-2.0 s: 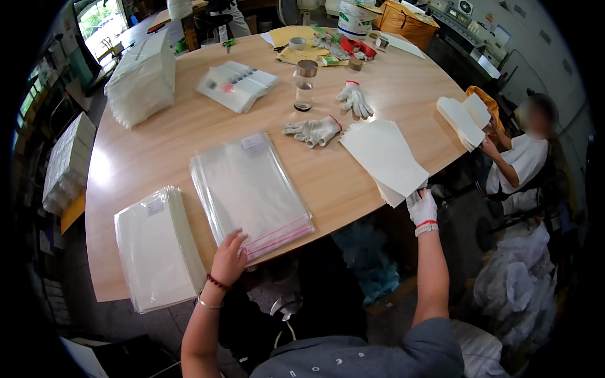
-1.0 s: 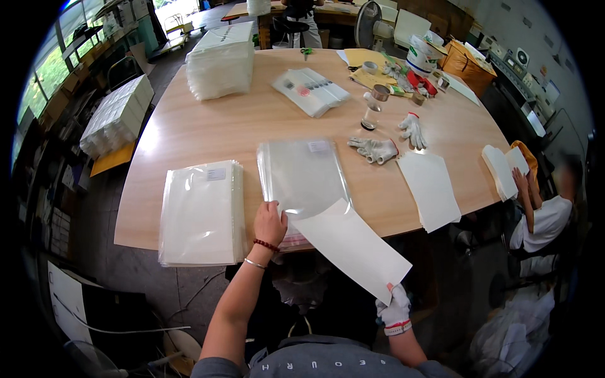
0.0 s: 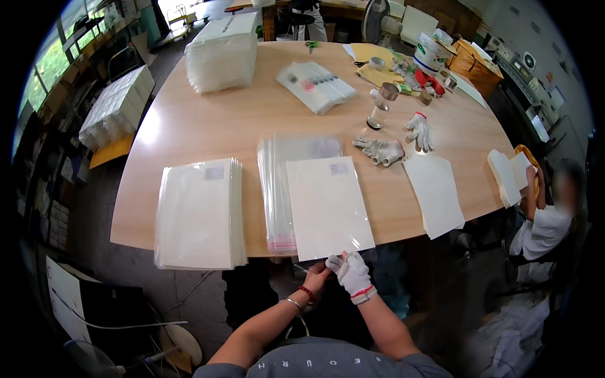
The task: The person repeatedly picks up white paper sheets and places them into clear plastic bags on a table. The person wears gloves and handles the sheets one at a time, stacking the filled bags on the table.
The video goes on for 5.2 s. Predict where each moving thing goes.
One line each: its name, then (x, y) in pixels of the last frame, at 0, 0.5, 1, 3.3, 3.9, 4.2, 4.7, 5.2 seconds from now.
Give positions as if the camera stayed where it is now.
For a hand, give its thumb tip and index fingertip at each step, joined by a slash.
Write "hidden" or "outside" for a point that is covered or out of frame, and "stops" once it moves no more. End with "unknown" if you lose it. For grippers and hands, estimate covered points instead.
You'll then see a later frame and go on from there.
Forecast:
white paper sheet: (328, 206) (327, 206) (327, 210) (198, 214) stops
clear plastic bag: (328, 208) (327, 209) (326, 212) (198, 214) stops
white paper sheet: (435, 194) (435, 194) (435, 194) (435, 194) (446, 194) (362, 272) (355, 258) (353, 253)
clear plastic bag: (282, 187) (282, 187) (282, 187) (282, 187) (282, 187) (307, 192) stops
left hand: (332, 268)/(332, 262) (291, 265)/(302, 268) (283, 266)/(293, 272) (218, 236)/(217, 219) (295, 218)/(296, 216) (291, 214)/(294, 209) (291, 214)/(287, 219) (302, 227)/(300, 226)
right hand: (347, 253)/(343, 251) (298, 274)/(300, 270) (431, 268)/(429, 271) (451, 240)/(448, 238) (460, 222)/(457, 219) (412, 291)/(404, 281) (387, 296)/(381, 290) (382, 295)/(378, 289)

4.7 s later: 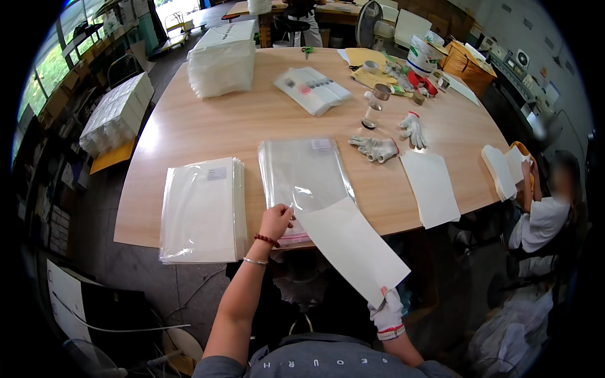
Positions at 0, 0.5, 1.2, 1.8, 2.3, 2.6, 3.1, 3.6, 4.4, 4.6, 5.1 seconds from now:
white paper sheet: (354, 249) (354, 245) (327, 211) (324, 208) (320, 210) (319, 209) (316, 212) (304, 205) (204, 211) stops
clear plastic bag: (306, 187) (308, 190) (327, 212) (324, 210) (320, 212) (321, 208) (317, 211) (304, 205) (204, 211) stops
left hand: (292, 209)/(289, 214) (303, 222)/(301, 221) (333, 270)/(333, 266) (294, 267)/(304, 268) (280, 267)/(289, 270) (290, 269)/(291, 260) (276, 255)/(270, 260) (269, 242)/(266, 237) (233, 242)/(233, 233) (298, 243)/(298, 231) (307, 236)/(307, 228)
right hand: (387, 287)/(382, 282) (383, 286)/(378, 281) (348, 255)/(345, 253) (299, 273)/(302, 269) (417, 277)/(418, 276) (369, 256)/(369, 252) (359, 241)/(365, 244) (343, 248)/(340, 249) (413, 232)/(413, 232) (443, 232)/(441, 230) (455, 209)/(451, 210)

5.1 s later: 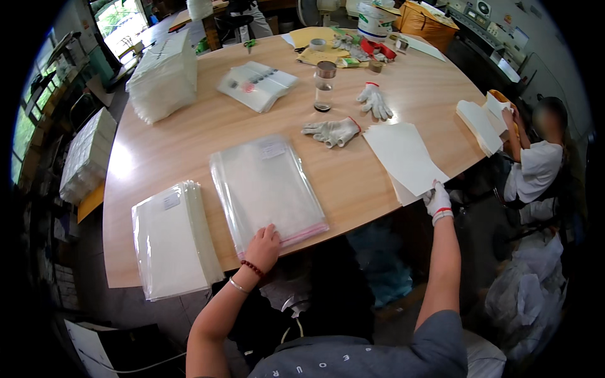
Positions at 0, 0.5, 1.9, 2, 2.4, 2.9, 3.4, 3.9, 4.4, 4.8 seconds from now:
white paper sheet: (406, 158) (342, 273) (291, 207) (292, 207) (292, 206) (292, 209) (289, 211) (290, 213) (177, 232) (173, 241)
clear plastic bag: (268, 194) (266, 194) (292, 209) (292, 210) (292, 209) (292, 212) (289, 211) (290, 213) (177, 232) (173, 241)
left hand: (278, 244)/(277, 235) (270, 231)/(270, 226) (308, 267)/(307, 260) (287, 271)/(288, 264) (272, 271)/(284, 271) (262, 274)/(271, 274) (271, 270)/(265, 271) (259, 266)/(263, 265) (154, 285)/(151, 276) (148, 286)/(130, 276)
right hand: (436, 178)/(431, 180) (405, 273)/(395, 267) (326, 249)/(319, 247) (323, 262)/(318, 261) (276, 279)/(278, 275) (407, 250)/(408, 246) (346, 242)/(346, 242) (342, 236)/(343, 233) (228, 261)/(226, 256) (229, 265)/(230, 264)

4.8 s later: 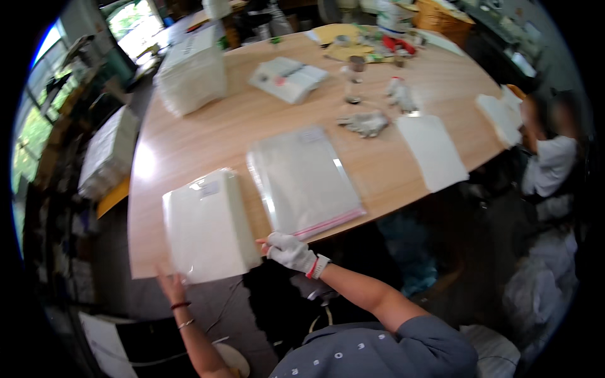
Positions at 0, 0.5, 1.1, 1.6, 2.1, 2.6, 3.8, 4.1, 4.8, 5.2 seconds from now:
white paper sheet: (433, 151) (433, 151) (435, 161) (367, 238) (366, 240) (339, 224) (327, 194) (327, 193) (325, 202) (234, 215)
clear plastic bag: (305, 182) (305, 182) (307, 181) (302, 179) (302, 183) (331, 205) (327, 197) (327, 193) (326, 202) (234, 215)
left hand: (176, 274)/(158, 265) (256, 242)/(251, 226) (296, 210)/(297, 209) (284, 208)/(281, 203) (300, 229)/(301, 228) (352, 256)/(351, 250) (299, 260)/(307, 260) (302, 259)/(304, 249) (297, 252)/(300, 252) (200, 269)/(196, 260)
right hand: (267, 250)/(267, 248) (460, 185)/(455, 186) (462, 191)/(458, 185) (415, 264)/(407, 259) (409, 270)/(405, 262) (370, 262)/(367, 263) (436, 235)/(439, 237) (382, 231)/(381, 223) (375, 226)/(375, 219) (284, 248)/(280, 237)

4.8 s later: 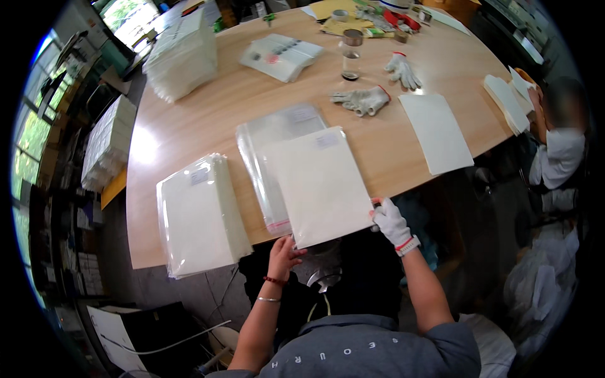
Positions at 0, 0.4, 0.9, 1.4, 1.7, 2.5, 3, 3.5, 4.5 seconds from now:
white paper sheet: (320, 186) (224, 202) (195, 217) (200, 214) stops
clear plastic bag: (320, 186) (224, 202) (195, 217) (200, 214) stops
white paper sheet: (437, 132) (437, 132) (437, 132) (437, 132) (437, 132) (446, 129) (357, 244) (357, 224) (329, 189)
clear plastic bag: (263, 164) (263, 164) (263, 164) (263, 164) (263, 164) (263, 164) (296, 164) (292, 166) (326, 191)
left hand: (290, 238)/(295, 238) (192, 258)/(188, 249) (176, 249)/(170, 243) (165, 244)/(154, 239) (223, 235)/(219, 222) (298, 200)/(299, 193) (290, 194)/(290, 189) (291, 206)/(289, 205) (343, 242)/(347, 239)
right hand: (372, 212)/(373, 205) (275, 235)/(271, 224) (228, 246)/(236, 218) (288, 227)/(290, 208) (459, 174)/(454, 174) (469, 156)/(466, 154) (419, 253)/(410, 243) (404, 256)/(398, 246) (361, 233)/(357, 232)

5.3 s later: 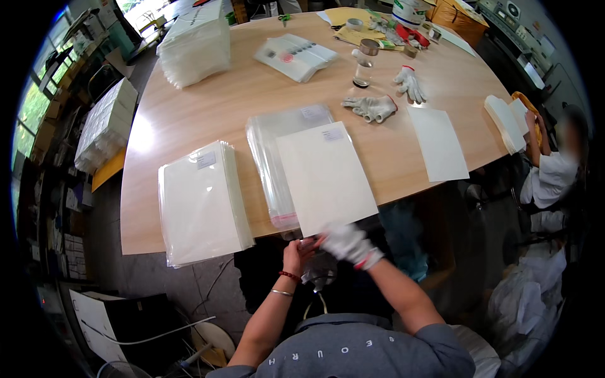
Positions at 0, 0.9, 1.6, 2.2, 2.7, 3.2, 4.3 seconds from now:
white paper sheet: (326, 178) (327, 178) (322, 182) (283, 193) (201, 201) stops
clear plastic bag: (326, 180) (327, 180) (322, 182) (283, 193) (201, 201) stops
white paper sheet: (440, 144) (440, 144) (440, 144) (440, 144) (440, 144) (442, 146) (361, 224)
clear plastic bag: (273, 163) (273, 163) (273, 163) (273, 163) (273, 163) (273, 163) (301, 160)
left hand: (298, 241)/(310, 241) (289, 243)/(291, 238) (292, 232)/(286, 237) (253, 250)/(252, 245) (167, 251)/(146, 241) (293, 212)/(298, 197) (286, 191)/(283, 191)
right hand: (328, 240)/(328, 237) (433, 227)/(433, 226) (372, 208)/(377, 209) (335, 228)/(331, 217) (266, 221)/(266, 217) (458, 175)/(457, 177) (407, 249)/(400, 247)

